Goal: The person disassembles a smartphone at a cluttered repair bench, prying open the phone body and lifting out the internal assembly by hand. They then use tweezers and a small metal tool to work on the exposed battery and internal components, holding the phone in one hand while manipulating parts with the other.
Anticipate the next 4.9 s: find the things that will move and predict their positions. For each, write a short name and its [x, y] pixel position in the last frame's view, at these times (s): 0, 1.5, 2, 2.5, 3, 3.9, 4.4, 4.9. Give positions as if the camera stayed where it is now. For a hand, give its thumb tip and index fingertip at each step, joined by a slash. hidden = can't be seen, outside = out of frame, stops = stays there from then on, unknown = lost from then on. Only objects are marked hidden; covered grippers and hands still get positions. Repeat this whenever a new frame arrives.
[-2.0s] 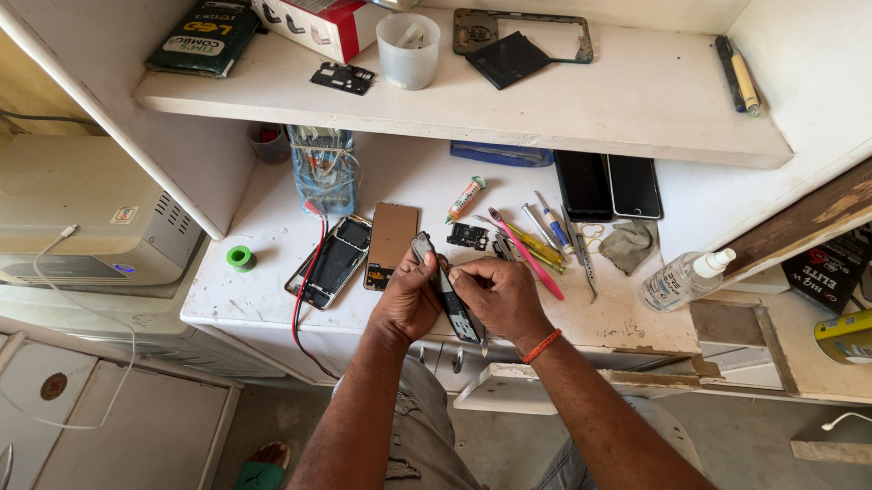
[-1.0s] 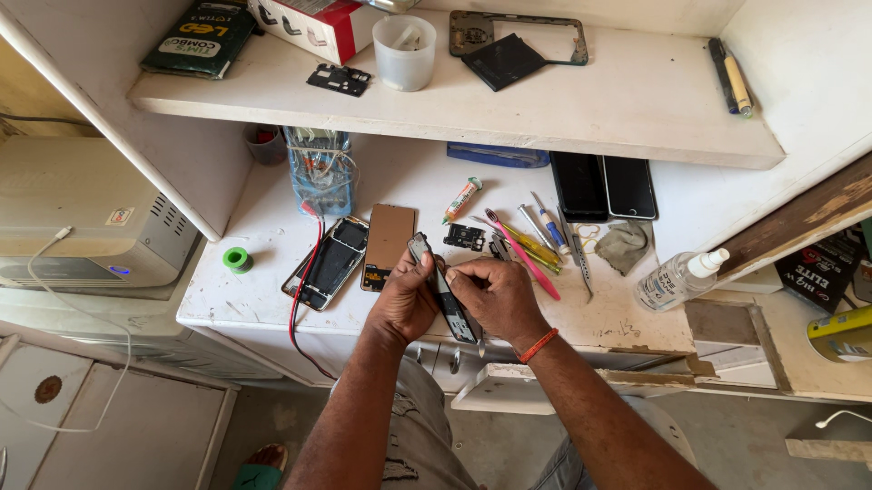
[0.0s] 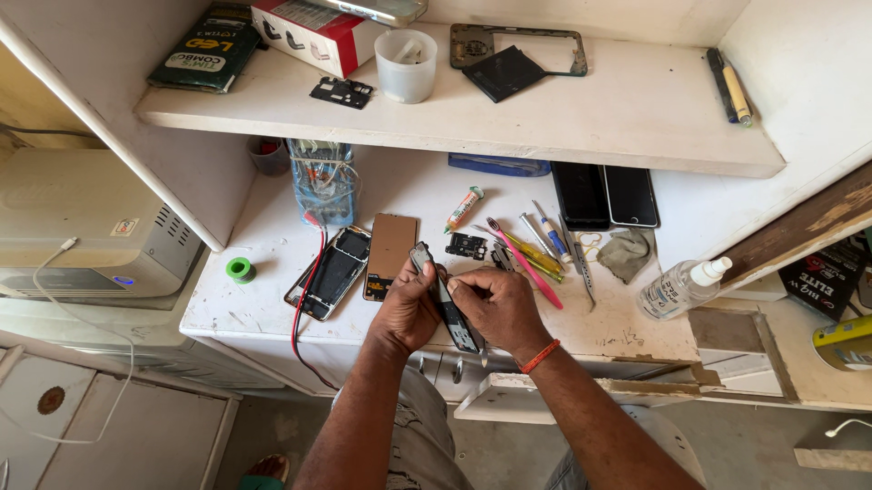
right hand: [453, 286]/[453, 284] [449, 287]/[449, 285] [448, 287]/[448, 285] [450, 287]/[450, 286] [457, 284]/[454, 283] [513, 295]/[516, 297] stops

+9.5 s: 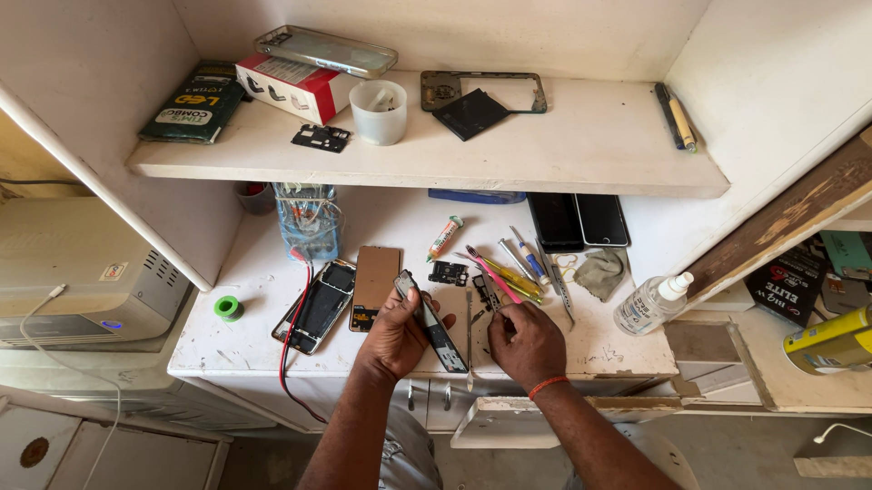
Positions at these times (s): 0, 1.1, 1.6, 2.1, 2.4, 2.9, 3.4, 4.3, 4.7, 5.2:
opened smartphone with exposed battery: [431, 321] [432, 321] [436, 313] [443, 310] [443, 309] [442, 307] stops
left hand: [414, 290]/[414, 291] [415, 290]/[415, 289] [386, 278]/[422, 277] [389, 279]/[417, 274] [424, 292]/[422, 272] [383, 277]/[421, 272] [379, 276]/[417, 269] stops
right hand: [496, 318]/[500, 322] [496, 318]/[500, 320] [497, 319]/[501, 322] [498, 320]/[502, 321] [498, 317]/[503, 321] [498, 318]/[502, 320] [498, 318]/[502, 320] [498, 318]/[501, 320] [508, 311]/[504, 301] [466, 319]/[477, 312]

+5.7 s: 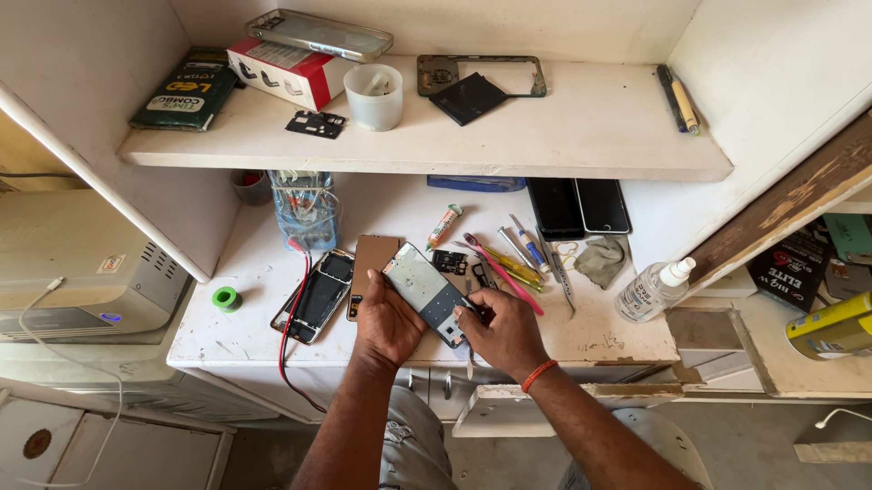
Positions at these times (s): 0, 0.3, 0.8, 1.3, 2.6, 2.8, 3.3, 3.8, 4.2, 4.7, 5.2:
opened smartphone with exposed battery: [432, 294] [437, 285] [419, 297] stops
left hand: [368, 269]/[412, 255] [352, 269]/[425, 261] [404, 277]/[425, 268] [425, 295]/[422, 258] [428, 291]/[431, 259] [424, 284]/[427, 255] stops
right hand: [456, 311]/[466, 312] [460, 297]/[468, 292] [436, 329]/[441, 307] [436, 341]/[430, 321] [464, 355]/[472, 300] [459, 367]/[463, 311] [459, 377]/[458, 319] [455, 384]/[451, 326] [456, 383]/[454, 326] [461, 382]/[472, 310] [458, 382]/[461, 319]

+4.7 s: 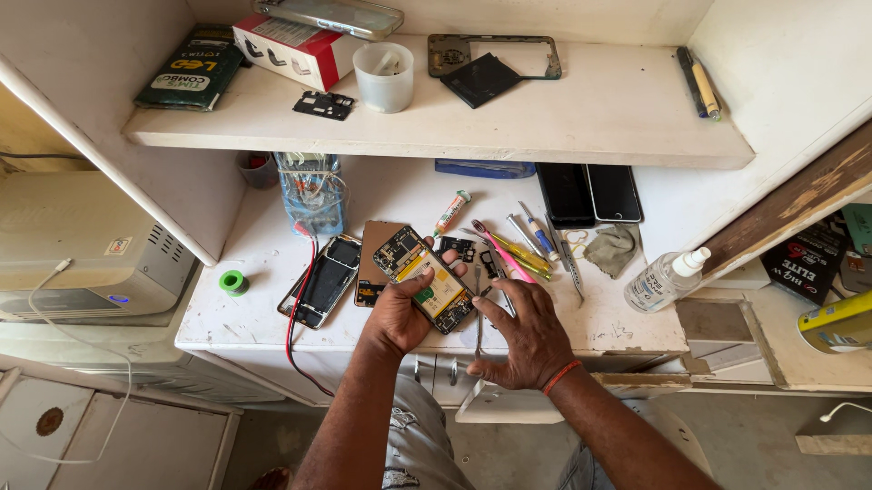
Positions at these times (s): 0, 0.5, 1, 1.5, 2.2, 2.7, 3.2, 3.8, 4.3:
straight metal tweezers: [508, 305] [508, 305] [508, 305] [508, 305] [508, 305] [512, 296] [533, 280] [557, 262] [563, 279]
left hand: [429, 269]/[432, 241] [429, 268]/[433, 241] [431, 269]/[434, 242] [431, 271]/[433, 242] [429, 270]/[432, 241] [390, 248]/[432, 243] [362, 248]/[433, 242] [374, 249]/[434, 242] [417, 258]/[433, 241]
right hand: [467, 369]/[479, 298] [464, 369]/[468, 306] [463, 367]/[466, 307] [464, 371]/[466, 303] [467, 365]/[489, 296] [511, 294]/[518, 287] [518, 284]/[526, 291] [532, 276]/[549, 258] [530, 286]/[535, 279]

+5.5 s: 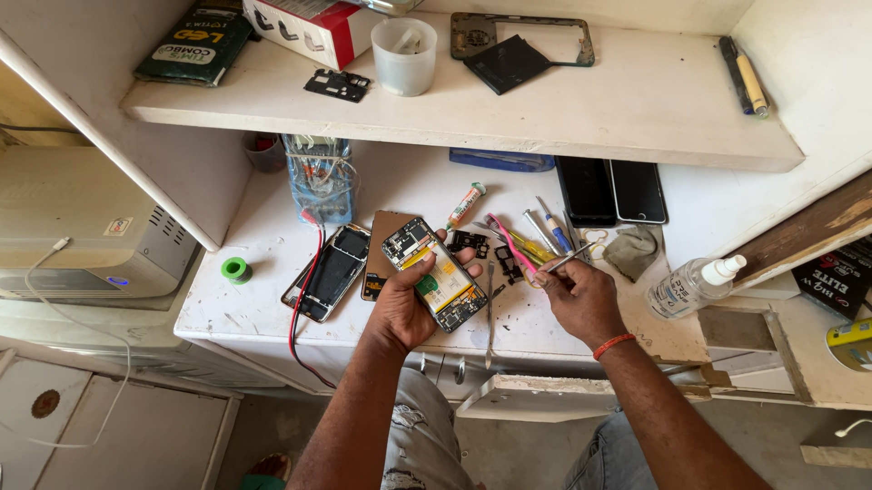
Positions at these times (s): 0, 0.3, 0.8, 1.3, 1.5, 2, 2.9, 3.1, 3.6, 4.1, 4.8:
straight metal tweezers: [568, 256] [570, 255] [569, 254] [569, 256] [568, 256] [558, 261] [566, 310] [592, 300] [550, 304] [530, 314] [525, 318]
right hand: [539, 276]/[543, 274] [541, 273]/[546, 271] [539, 276]/[543, 272] [541, 275]/[546, 271] [540, 275]/[546, 271] [536, 276]/[541, 273] [540, 297]/[547, 284] [548, 278]/[556, 272] [512, 301]/[514, 285] [496, 311]/[498, 296] [489, 315]/[492, 303]

